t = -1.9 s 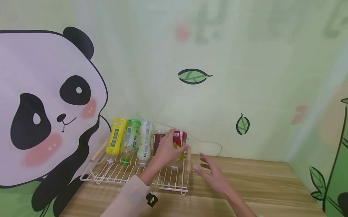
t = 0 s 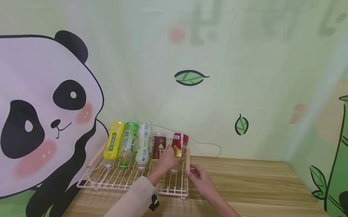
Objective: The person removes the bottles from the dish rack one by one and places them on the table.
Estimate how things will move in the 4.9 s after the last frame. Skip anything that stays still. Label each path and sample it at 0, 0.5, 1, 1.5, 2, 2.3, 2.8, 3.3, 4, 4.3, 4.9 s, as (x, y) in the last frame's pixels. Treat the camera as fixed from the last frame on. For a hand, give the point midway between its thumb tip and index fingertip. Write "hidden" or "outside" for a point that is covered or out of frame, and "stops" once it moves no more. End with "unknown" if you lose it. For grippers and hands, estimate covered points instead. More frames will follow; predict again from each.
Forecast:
red and gold label bottle: (178, 149) (178, 149) (179, 146) (184, 141) (196, 145) (200, 149) (201, 158) (201, 160) (207, 158) (223, 153) (259, 149)
left hand: (175, 150) (175, 150) (176, 149) (180, 144) (187, 145) (190, 148) (194, 154) (195, 156) (188, 145) (170, 133) (157, 137)
right hand: (184, 163) (184, 164) (188, 162) (203, 151) (209, 143) (208, 144) (202, 154) (201, 157) (209, 155) (222, 151) (250, 147)

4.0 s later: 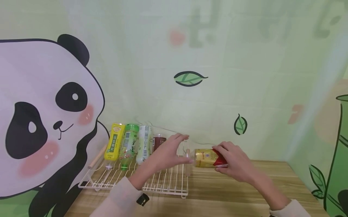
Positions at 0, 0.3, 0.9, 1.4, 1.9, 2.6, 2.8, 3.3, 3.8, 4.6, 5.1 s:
red and gold label bottle: (207, 158) (222, 152) (257, 148) (275, 153) (284, 161) (291, 171) (291, 173) stops
dark brown label bottle: (158, 146) (158, 146) (158, 146) (158, 146) (158, 146) (159, 150) (160, 150) (160, 150) (160, 149) (161, 149) (166, 145)
left hand: (188, 145) (170, 134) (157, 138) (157, 140) (157, 142) (158, 144) (158, 145) (159, 147) (160, 149) (161, 149) (166, 145)
right hand: (209, 155) (221, 151) (249, 147) (266, 151) (275, 158) (282, 167) (282, 171) (282, 171) (282, 173) (286, 169) (288, 151)

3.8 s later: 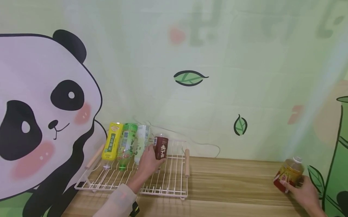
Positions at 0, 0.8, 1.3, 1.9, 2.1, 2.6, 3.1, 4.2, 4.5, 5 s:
red and gold label bottle: (289, 175) (288, 176) (297, 180) stops
dark brown label bottle: (160, 150) (161, 150) (166, 146) (182, 149) (188, 152) (195, 163) (197, 166) stops
left hand: (159, 149) (160, 149) (165, 145) (178, 146) (183, 149) (189, 157) (192, 160) stops
right hand: (280, 173) (285, 169) (288, 152) (243, 140) (225, 144) (198, 155) (196, 159) (196, 161) stops

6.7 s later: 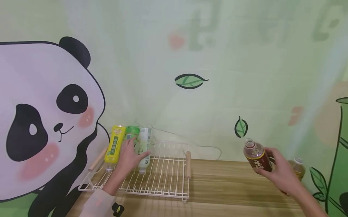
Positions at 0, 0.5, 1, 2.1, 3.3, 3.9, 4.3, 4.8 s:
dark brown label bottle: (258, 157) (266, 161) (272, 168) (271, 177) (271, 177) stops
left hand: (143, 141) (143, 145) (144, 145) stops
right hand: (249, 155) (258, 158) (262, 162) (262, 173) (262, 174) (261, 175) (262, 181) (254, 180)

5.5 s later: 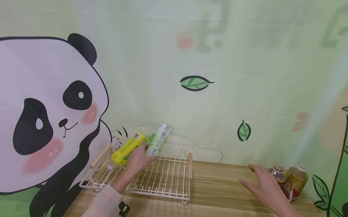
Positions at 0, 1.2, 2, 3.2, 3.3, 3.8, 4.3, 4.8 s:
white and pale green bottle: (157, 143) (195, 165) (197, 169) (205, 165) (207, 163) (228, 159) (244, 160) (249, 167)
left hand: (153, 148) (186, 161) (190, 165) (187, 158) (182, 154) (166, 150) (158, 154) (154, 155)
right hand: (236, 167) (201, 159) (201, 165) (208, 163) (211, 161) (225, 159) (235, 160) (241, 165)

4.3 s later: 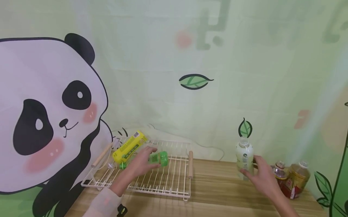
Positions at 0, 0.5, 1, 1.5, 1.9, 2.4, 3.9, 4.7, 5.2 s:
white and pale green bottle: (245, 159) (251, 166) (253, 171) stops
clear bottle with green cap: (148, 160) (148, 160) (145, 163) (143, 163) (144, 163) (143, 164) (170, 167) (181, 171) (180, 172)
left hand: (159, 153) (154, 154) (152, 158) (152, 159) (152, 159) (153, 159) (179, 162) (190, 166) (190, 166)
right hand: (236, 158) (242, 164) (244, 169) (244, 170) (244, 170) (244, 175) (214, 166) (194, 168) (195, 167)

